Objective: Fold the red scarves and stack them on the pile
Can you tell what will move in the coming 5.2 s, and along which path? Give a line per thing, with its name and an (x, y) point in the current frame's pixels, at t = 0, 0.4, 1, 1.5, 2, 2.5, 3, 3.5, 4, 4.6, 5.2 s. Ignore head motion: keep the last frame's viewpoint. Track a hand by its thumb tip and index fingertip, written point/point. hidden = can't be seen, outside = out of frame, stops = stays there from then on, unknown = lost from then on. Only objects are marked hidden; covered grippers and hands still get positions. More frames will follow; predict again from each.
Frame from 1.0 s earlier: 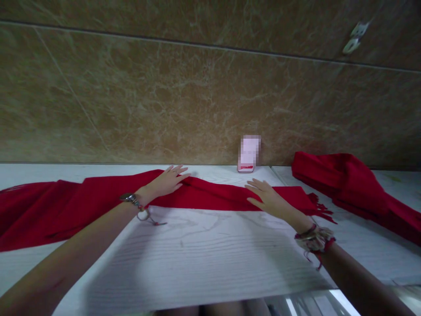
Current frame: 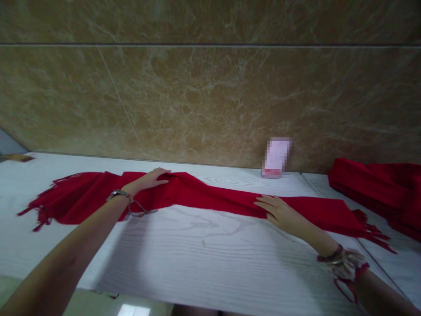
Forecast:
red fringed scarf: (191, 191) (184, 194) (183, 197) (189, 199) (190, 200) (173, 196) (166, 195) (197, 204) (241, 213) (235, 196) (230, 201)
left hand: (171, 180)/(171, 174) (150, 179)/(152, 178) (130, 197)/(136, 198) (173, 199)/(183, 190) (192, 204)/(200, 196) (209, 197)/(212, 195) (238, 199)/(235, 196) (272, 177)/(271, 178) (336, 191)/(332, 188) (293, 202)/(319, 203) (295, 224)/(322, 217)
right hand: (264, 211)/(248, 203) (248, 207)/(233, 200) (252, 211)/(238, 209) (251, 215)/(237, 214) (253, 216)/(242, 204) (245, 219)/(239, 208) (247, 210)/(244, 210) (284, 199)/(266, 183) (362, 217)/(335, 199) (369, 225)/(351, 197) (347, 211)/(337, 197)

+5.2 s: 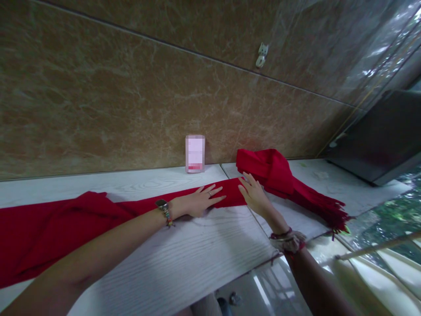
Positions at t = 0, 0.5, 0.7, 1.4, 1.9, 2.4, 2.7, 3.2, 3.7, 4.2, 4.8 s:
red fringed scarf: (145, 208) (130, 209) (108, 221) (87, 228) (76, 230) (86, 233) (73, 233) (82, 231) (79, 234) (77, 235) (96, 228)
left hand: (208, 210)/(226, 198) (199, 220)/(208, 199) (141, 215)/(155, 191) outside outside outside outside outside outside (4, 274)/(42, 242) (57, 246)/(83, 225)
right hand: (239, 188)/(236, 179) (233, 187)/(229, 178) (196, 188)/(193, 177) (160, 218)/(154, 201) (149, 208)/(136, 208) (156, 218)/(138, 216) (153, 210)/(136, 206) (157, 218)/(140, 218) (140, 219)/(121, 220) (123, 242)/(111, 235) (152, 225)/(147, 211)

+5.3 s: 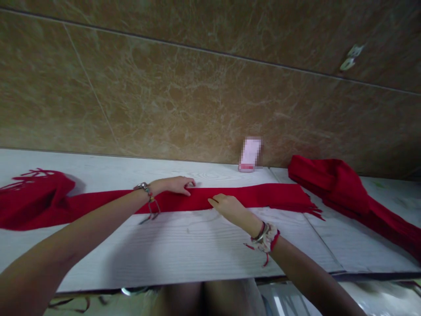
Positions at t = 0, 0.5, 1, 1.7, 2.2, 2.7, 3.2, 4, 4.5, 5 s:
red fringed scarf: (171, 201) (168, 201) (213, 191) (226, 194) (221, 189) (212, 189) (215, 195) (220, 191) stops
left hand: (188, 195)/(194, 189) (213, 191)/(209, 192) (270, 161)/(271, 159) (255, 193)/(273, 183) (256, 200)/(281, 195) (267, 212)/(272, 195) (173, 192)/(177, 178) (129, 180)/(145, 176) (122, 188)/(146, 183) (156, 188)/(167, 179)
right hand: (215, 205)/(209, 203) (218, 201)/(214, 198) (286, 174)/(275, 172) (321, 192)/(310, 189) (312, 199)/(302, 187) (292, 193)/(283, 185) (221, 198)/(213, 192) (230, 198)/(217, 194) (228, 201)/(217, 197) (213, 194)/(206, 185)

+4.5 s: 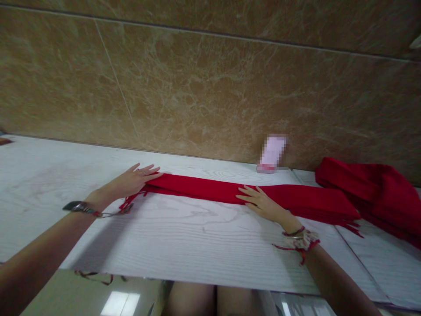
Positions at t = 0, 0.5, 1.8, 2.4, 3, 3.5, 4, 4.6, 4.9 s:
red fringed scarf: (237, 193) (238, 193) (243, 181) (305, 203) (307, 200) (306, 197) (301, 198) (298, 198) (288, 198)
left hand: (143, 181)/(164, 178) (173, 184)/(184, 176) (244, 174)/(247, 171) (338, 207)/(342, 183) (299, 207)/(308, 188) (280, 190)/(303, 180) (290, 210)/(298, 197) (284, 205)/(290, 190) (261, 200)/(262, 188)
right hand: (246, 203)/(234, 198) (230, 195)/(223, 185) (254, 192)/(242, 183) (370, 212)/(346, 195) (373, 213)/(351, 197) (369, 213)/(348, 196) (360, 214)/(346, 198) (334, 195)/(329, 181) (311, 202)/(305, 190)

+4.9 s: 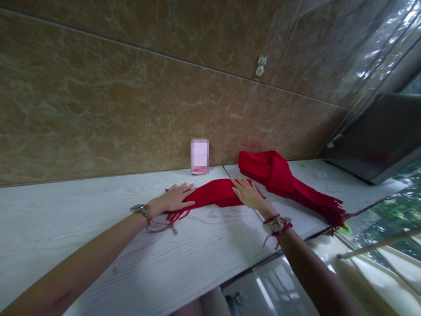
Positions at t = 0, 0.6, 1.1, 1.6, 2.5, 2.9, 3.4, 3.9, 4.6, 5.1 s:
red fringed scarf: (216, 193) (223, 192) (160, 201) (182, 222) (181, 192) (182, 191) (180, 187) (187, 175) (168, 201) (168, 200)
left hand: (193, 203)/(195, 190) (227, 206)/(233, 183) (176, 193)/(166, 193) (161, 198)/(180, 187) (153, 209)/(176, 186) (156, 200)/(177, 183) (157, 189)/(178, 175) unknown

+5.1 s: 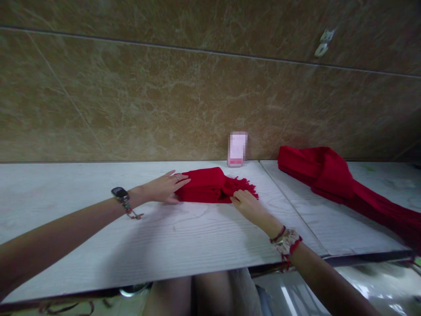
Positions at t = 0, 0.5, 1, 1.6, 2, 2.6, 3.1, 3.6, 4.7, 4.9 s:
red fringed scarf: (209, 185) (203, 187) (189, 191) (188, 191) (189, 192) (197, 192) (188, 193) (185, 191) (180, 193) (180, 193)
left hand: (177, 198)/(189, 181) (159, 182)/(170, 176) (131, 200)/(144, 186) (146, 194)/(154, 181) (148, 186)/(158, 180) (177, 185)/(195, 184) (171, 193)/(186, 193) (235, 204)/(238, 189) (234, 205)/(238, 194) (234, 205)/(238, 194)
right hand: (233, 199)/(232, 201) (245, 198)/(243, 201) (238, 196)/(236, 192) (187, 199)/(185, 193) (190, 193)/(186, 192) (265, 189)/(252, 185) (265, 192)/(252, 188) (271, 190)/(258, 184) (255, 190)/(251, 188) (264, 187)/(265, 187)

